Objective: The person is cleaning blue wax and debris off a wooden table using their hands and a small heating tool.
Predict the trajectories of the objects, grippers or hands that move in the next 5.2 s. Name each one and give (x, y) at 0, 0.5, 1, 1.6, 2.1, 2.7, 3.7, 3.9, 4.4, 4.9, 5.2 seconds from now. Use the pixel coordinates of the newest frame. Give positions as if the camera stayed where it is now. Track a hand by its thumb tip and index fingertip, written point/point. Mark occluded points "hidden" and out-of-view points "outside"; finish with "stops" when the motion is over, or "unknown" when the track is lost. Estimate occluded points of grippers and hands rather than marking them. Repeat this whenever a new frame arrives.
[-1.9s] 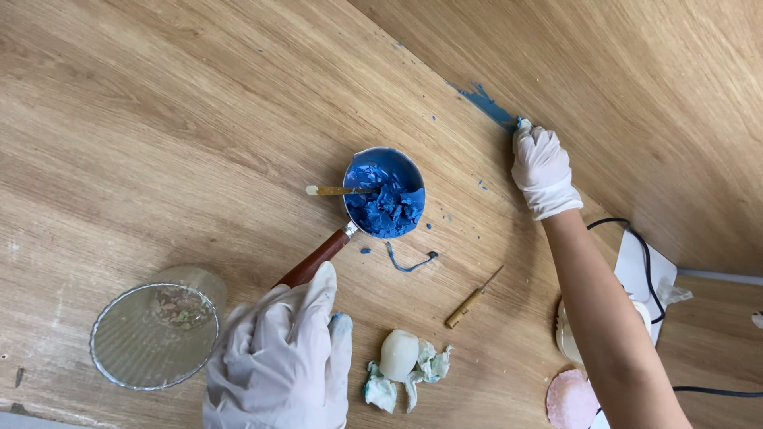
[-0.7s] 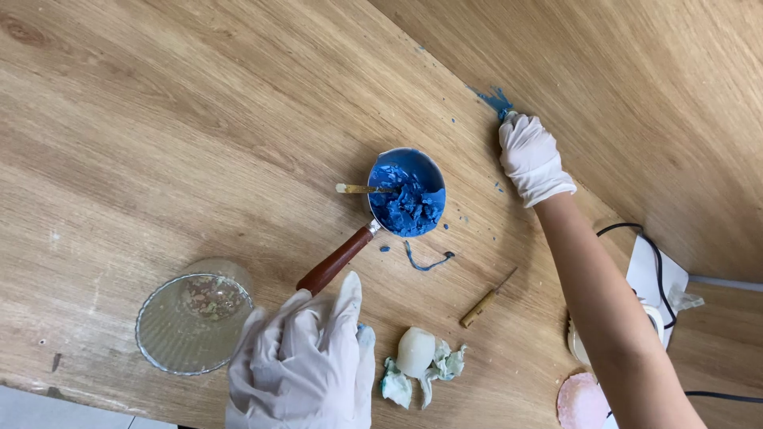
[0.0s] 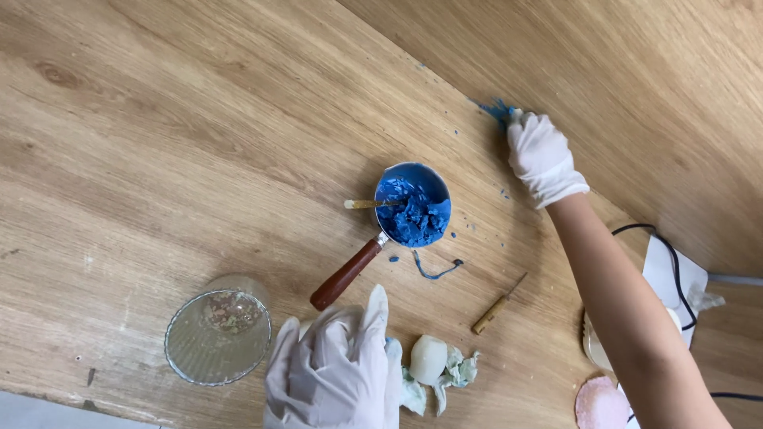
blue-stained wad of tissue: (514, 116) (483, 116) (464, 106) (514, 125) (519, 137) (480, 128) (526, 165) (517, 164) (468, 126) (438, 111) (436, 148)
left hand: (389, 353)/(373, 287) (413, 335)/(390, 272) (409, 332)/(395, 272) (382, 362)/(372, 292) (451, 401)/(451, 324) (429, 412)/(429, 339) (418, 406)/(423, 344) (415, 409)/(420, 337) (407, 406)/(408, 329) (400, 408)/(395, 326) (393, 290)/(361, 210)
right hand: (515, 127)/(518, 117) (482, 130)/(488, 124) (461, 113)/(476, 113) (506, 141)/(502, 130) (518, 144)/(520, 140) (480, 126)/(482, 128) (524, 167)/(525, 174) (523, 160)/(521, 161) (469, 130)/(470, 124) (438, 111)/(442, 112) (436, 155)/(434, 148)

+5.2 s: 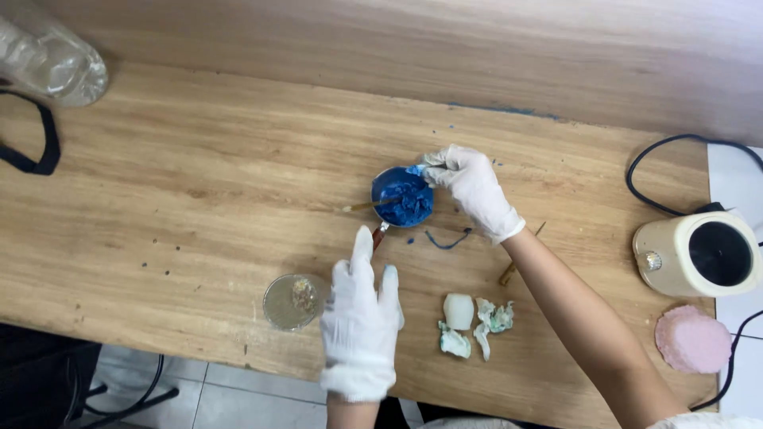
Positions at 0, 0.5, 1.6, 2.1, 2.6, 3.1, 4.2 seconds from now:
small saucepan of blue wax with wooden handle and stirrer: (402, 198) (413, 224) (386, 225) (387, 213) (360, 230) (349, 244) (348, 253)
blue-stained wad of tissue: (423, 169) (420, 252) (453, 265) (589, 225) (575, 192) hidden (508, 170)
left hand: (396, 276)/(362, 234) (384, 278)/(379, 252) (381, 279)/(367, 267) (384, 276)/(379, 282) (355, 302)/(359, 301) (347, 322)/(345, 316) (348, 332)/(351, 327)
right hand: (424, 174)/(423, 169) (414, 274)/(415, 261) (455, 257)/(454, 252) (585, 219)/(586, 225) (566, 193)/(562, 190) (573, 171)/(572, 168) (507, 177)/(499, 168)

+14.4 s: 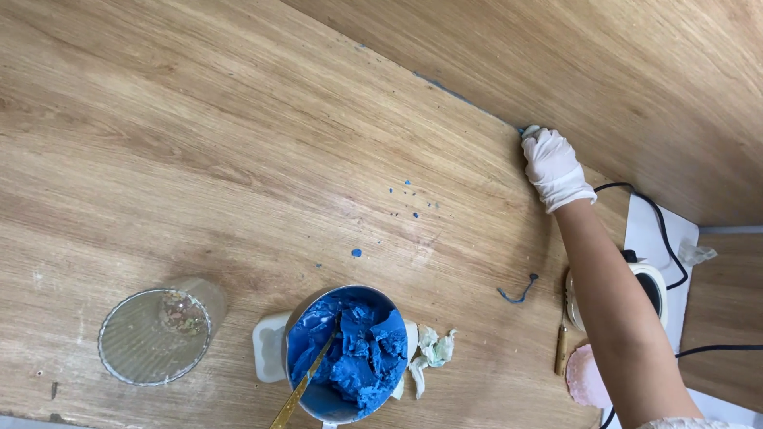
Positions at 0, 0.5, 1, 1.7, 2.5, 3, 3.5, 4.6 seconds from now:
small saucepan of blue wax with wooden handle and stirrer: hidden hidden (296, 370) (334, 267) (354, 226) stops
blue-stained wad of tissue: (529, 133) (505, 134) (404, 212) (465, 190) (470, 211) (451, 234) (415, 245) (335, 202)
right hand: (531, 150)/(528, 145) (504, 131)/(505, 139) (411, 215)/(415, 220) (459, 196)/(466, 201) (471, 216)/(474, 219) (454, 244)/(454, 247) (416, 245)/(419, 257) (337, 204)/(336, 216)

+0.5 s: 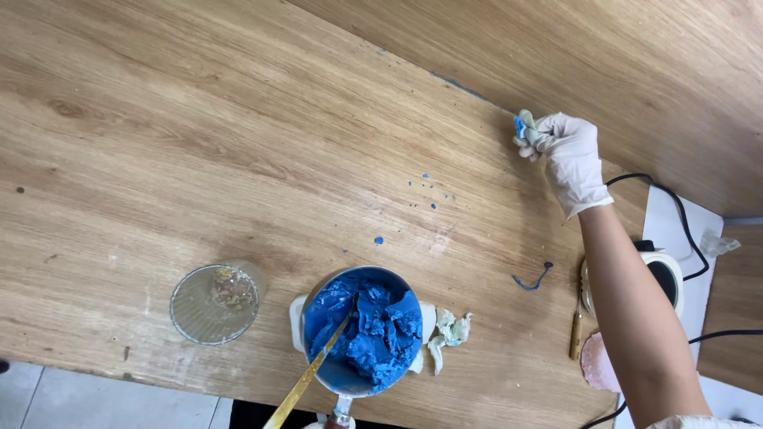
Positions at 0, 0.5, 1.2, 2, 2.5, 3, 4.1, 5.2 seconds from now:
small saucepan of blue wax with wooden handle and stirrer: hidden (320, 348) (350, 259) (367, 223) stops
blue-stained wad of tissue: (525, 130) (422, 207) (483, 185) (488, 206) (469, 228) (433, 238) (356, 198) (369, 205)
right hand: (524, 127)/(525, 135) (429, 209)/(433, 214) (477, 192)/(484, 196) (489, 211)/(492, 214) (471, 238)/(471, 241) (434, 238)/(436, 250) (356, 200)/(356, 211) (375, 218)/(378, 224)

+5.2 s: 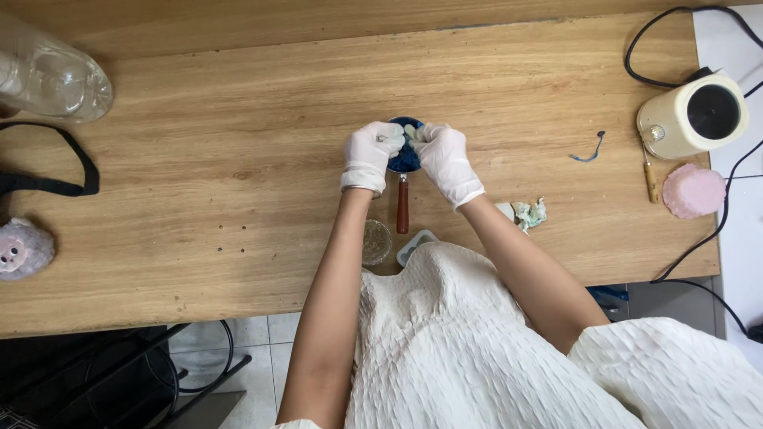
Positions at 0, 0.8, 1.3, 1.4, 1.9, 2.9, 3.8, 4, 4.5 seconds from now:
blue-stained wad of tissue: (407, 136) (513, 117) (461, 167) (496, 130) (442, 160) (433, 116) (382, 169) (401, 183) (435, 162)
left hand: (400, 136)/(400, 129) (405, 142)/(400, 117) (412, 201)/(397, 158) (413, 213)/(400, 173) (405, 240)/(396, 212) (409, 259)/(395, 233) (423, 240)/(414, 221) (416, 240)/(413, 233) (423, 228)/(411, 204)
right hand: (413, 142)/(417, 145) (509, 117)/(515, 116) (476, 167)/(476, 171) (500, 132)/(504, 139) (456, 159)/(446, 159) (435, 123)/(433, 124) (395, 175)/(392, 173) (416, 182)/(397, 186) (436, 173)/(440, 175)

